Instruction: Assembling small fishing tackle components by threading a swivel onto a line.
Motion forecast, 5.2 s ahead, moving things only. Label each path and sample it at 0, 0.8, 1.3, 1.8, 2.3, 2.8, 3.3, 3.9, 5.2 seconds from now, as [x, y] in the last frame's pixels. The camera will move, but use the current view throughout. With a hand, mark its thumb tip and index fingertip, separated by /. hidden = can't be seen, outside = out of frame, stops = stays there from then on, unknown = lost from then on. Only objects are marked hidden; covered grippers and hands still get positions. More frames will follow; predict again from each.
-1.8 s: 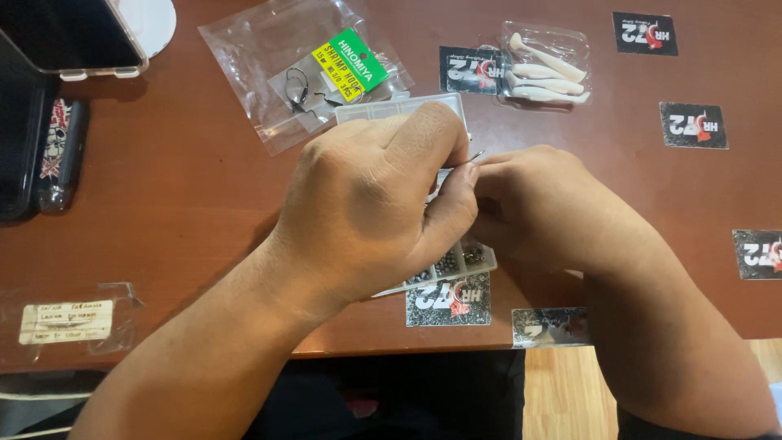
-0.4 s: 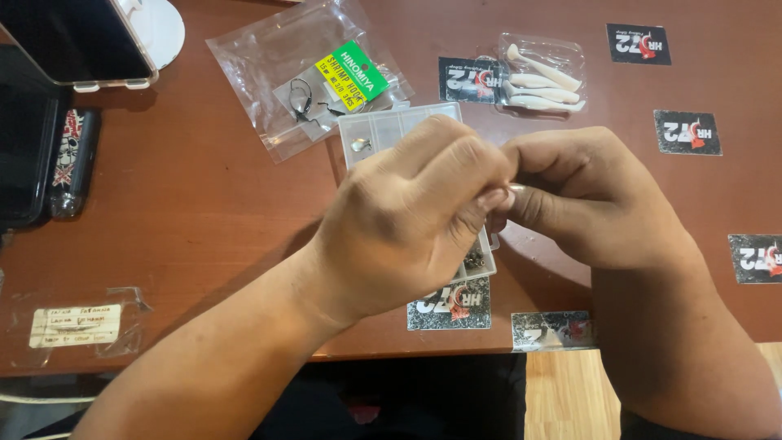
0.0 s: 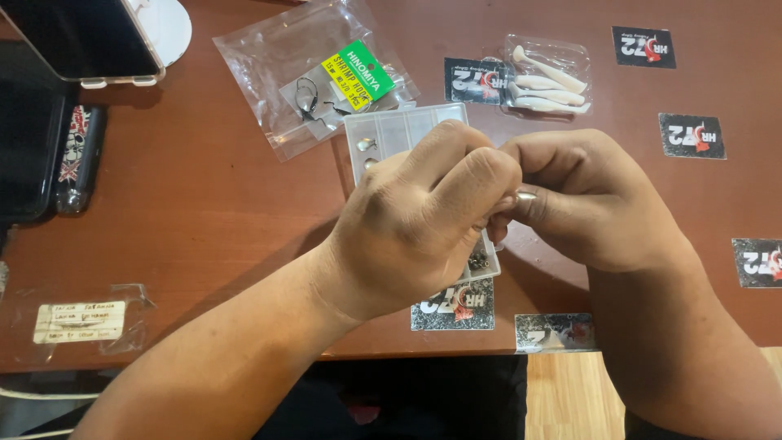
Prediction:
small metal spinner blade with split ring and swivel: [524, 196] [522, 183] [520, 176] [524, 184] [529, 186] [539, 178] [535, 177] [530, 179] [519, 182]
left hand: [478, 179]/[500, 196] [507, 180]/[505, 180] [501, 176]/[495, 188] [505, 180]/[498, 196] [513, 184]/[506, 194] [517, 188]/[513, 190] [509, 184]/[515, 185] [514, 190]/[512, 181] [498, 178]/[494, 181]
right hand: [497, 203]/[499, 219] [512, 177]/[492, 182] [541, 164]/[541, 163] [549, 157]/[548, 159] [527, 190]/[523, 175] [540, 182]/[535, 180] [535, 183]/[534, 183] stops

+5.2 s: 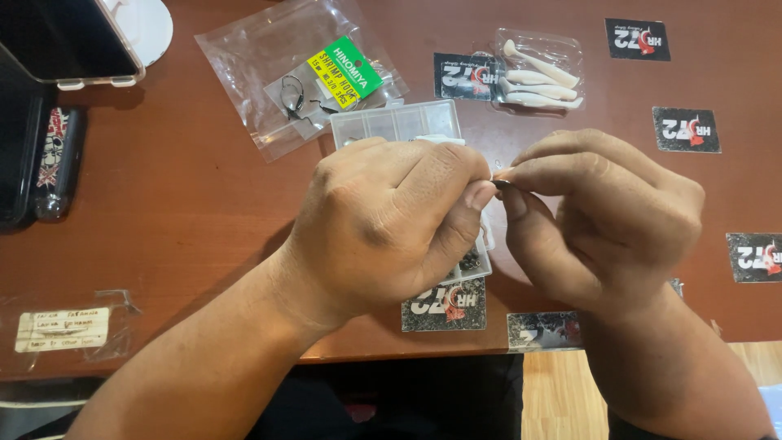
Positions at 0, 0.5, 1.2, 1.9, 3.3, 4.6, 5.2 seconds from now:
small metal spinner blade with split ring and swivel: [501, 182] [503, 177] [499, 181] [498, 181] [495, 176] stops
left hand: [476, 180]/[474, 182] [479, 185]/[487, 168] [481, 188]/[479, 182] [477, 199]/[478, 187] [475, 191]/[472, 193] [469, 174]/[464, 185] [467, 174]/[468, 185]
right hand: [516, 182]/[514, 180] [507, 175]/[510, 189] [512, 180]/[512, 192] [512, 177]/[514, 183] [506, 175]/[507, 193] [486, 174]/[495, 178] [488, 180]/[499, 184]

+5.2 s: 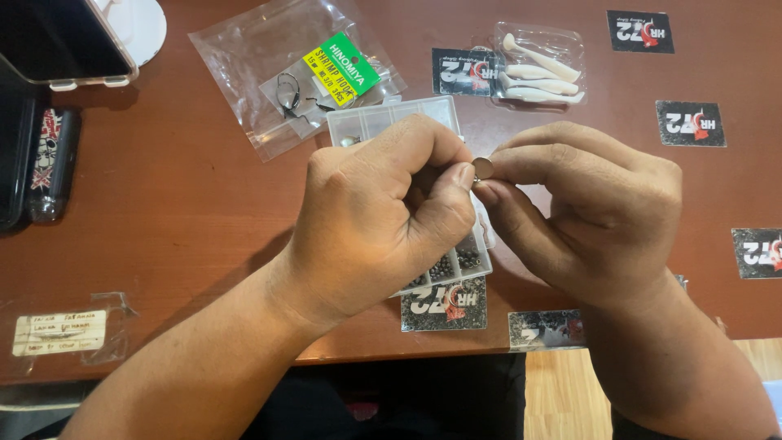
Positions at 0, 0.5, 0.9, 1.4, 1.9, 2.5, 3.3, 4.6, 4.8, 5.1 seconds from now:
small metal spinner blade with split ring and swivel: [481, 169] [480, 169] [480, 171] [479, 171] [478, 172] [476, 174] [486, 168] [501, 194] [500, 204] [499, 215]
left hand: [457, 171]/[458, 182] [456, 174]/[456, 184] [456, 174]/[455, 186] [455, 171]/[453, 186] [455, 172]/[449, 187] [451, 174]/[452, 192] [460, 176]/[461, 192] [485, 186]/[492, 189] [476, 196]/[486, 210] [477, 204]/[479, 230]
right hand: [479, 177]/[491, 181] [480, 176]/[490, 183] [482, 180]/[488, 180] [478, 178]/[487, 182] [479, 175]/[488, 183] [480, 177]/[483, 182] [484, 173]/[490, 171] [506, 192]/[491, 147] [510, 206]/[482, 162] [510, 218]/[470, 176]

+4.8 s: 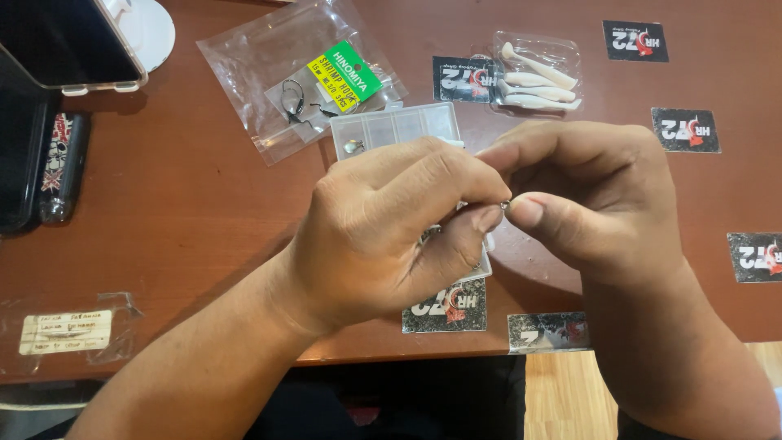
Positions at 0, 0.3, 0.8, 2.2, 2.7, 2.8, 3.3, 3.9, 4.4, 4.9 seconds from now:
small metal spinner blade with split ring and swivel: [505, 205] [504, 217] [507, 223] [482, 212] [484, 209] [482, 209] [480, 206] [479, 207] [513, 193] [539, 202]
left hand: [483, 197]/[492, 211] [484, 205]/[485, 231] [480, 210]/[498, 218] [450, 208]/[451, 224] [457, 206]/[455, 219] [452, 208]/[455, 222] [454, 203]/[455, 220] [452, 206]/[455, 220] [465, 203]/[483, 173] [476, 156]/[458, 158]
right hand: [514, 208]/[486, 165] [514, 220]/[475, 178] [516, 224]/[471, 191] [490, 214]/[458, 186] [488, 209]/[463, 186] [485, 209]/[460, 185] [482, 207]/[472, 191] [489, 211]/[479, 190] [520, 196]/[505, 162] [556, 217]/[492, 131]

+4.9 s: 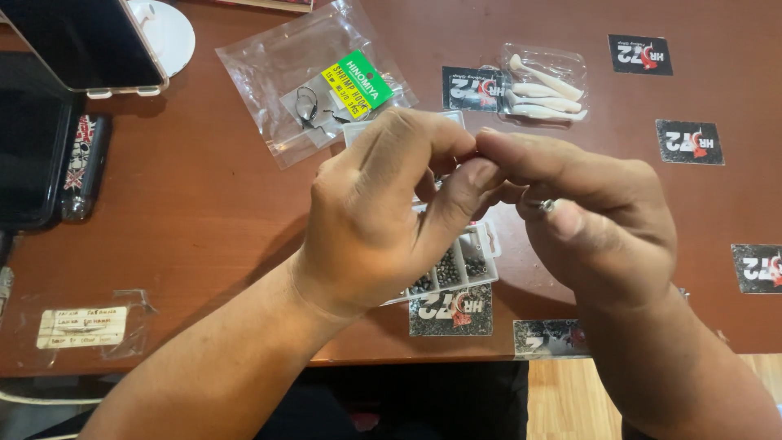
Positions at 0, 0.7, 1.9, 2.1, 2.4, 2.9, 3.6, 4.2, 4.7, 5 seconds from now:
small metal spinner blade with split ring and swivel: [541, 205] [491, 249] [503, 192] [504, 196] [504, 196] [503, 198] hidden hidden [484, 226] [485, 226]
left hand: [482, 160]/[465, 161] [463, 146]/[484, 173] [490, 180]/[485, 186] [490, 183]/[487, 187] [488, 177]/[485, 185] [485, 177]/[488, 183] [483, 179]/[489, 201] [488, 183]/[513, 197] [470, 178]/[513, 201] [464, 181]/[508, 208]
right hand: [558, 219]/[497, 137] [516, 251]/[514, 132] [519, 181]/[514, 184] [515, 189]/[513, 191] [513, 190]/[515, 190] [513, 191]/[509, 191] [511, 197]/[510, 204] [501, 206]/[496, 203] [499, 215]/[493, 214] [500, 221]/[491, 222]

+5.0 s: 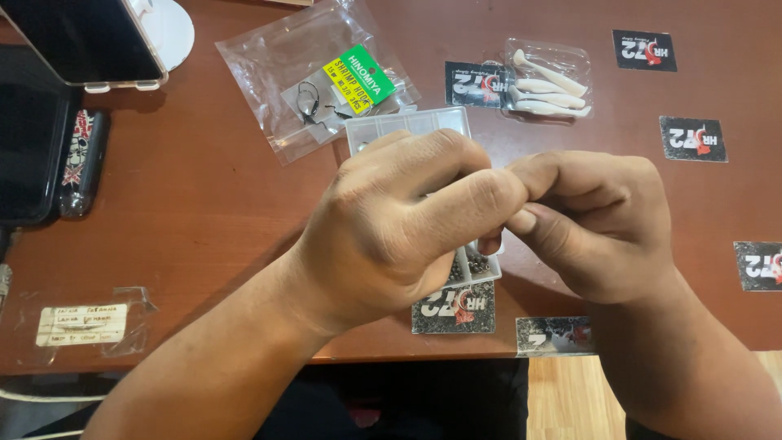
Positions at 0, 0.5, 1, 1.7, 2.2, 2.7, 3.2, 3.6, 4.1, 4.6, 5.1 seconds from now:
small metal spinner blade with split ring and swivel: [493, 222] [494, 222] [496, 221] [494, 226] [492, 227] [499, 215] [499, 203] [498, 202] [505, 200] [492, 216] [483, 224]
left hand: [472, 175]/[519, 204] [469, 186]/[517, 205] [496, 192]/[496, 212] [488, 199]/[496, 217] [459, 203]/[496, 219] [462, 185]/[521, 189] [472, 185]/[510, 186] [478, 189]/[496, 188] [477, 182]/[493, 188] [498, 191]/[513, 196] [479, 198]/[505, 205]
right hand: [508, 218]/[499, 218] [507, 219]/[498, 225] [515, 214]/[511, 203] [508, 222]/[505, 218] [508, 224]/[505, 220] [508, 218]/[497, 214] [506, 209]/[495, 204] [509, 210]/[496, 201] [520, 209]/[509, 196] [509, 214]/[502, 218] [498, 221]/[483, 225]

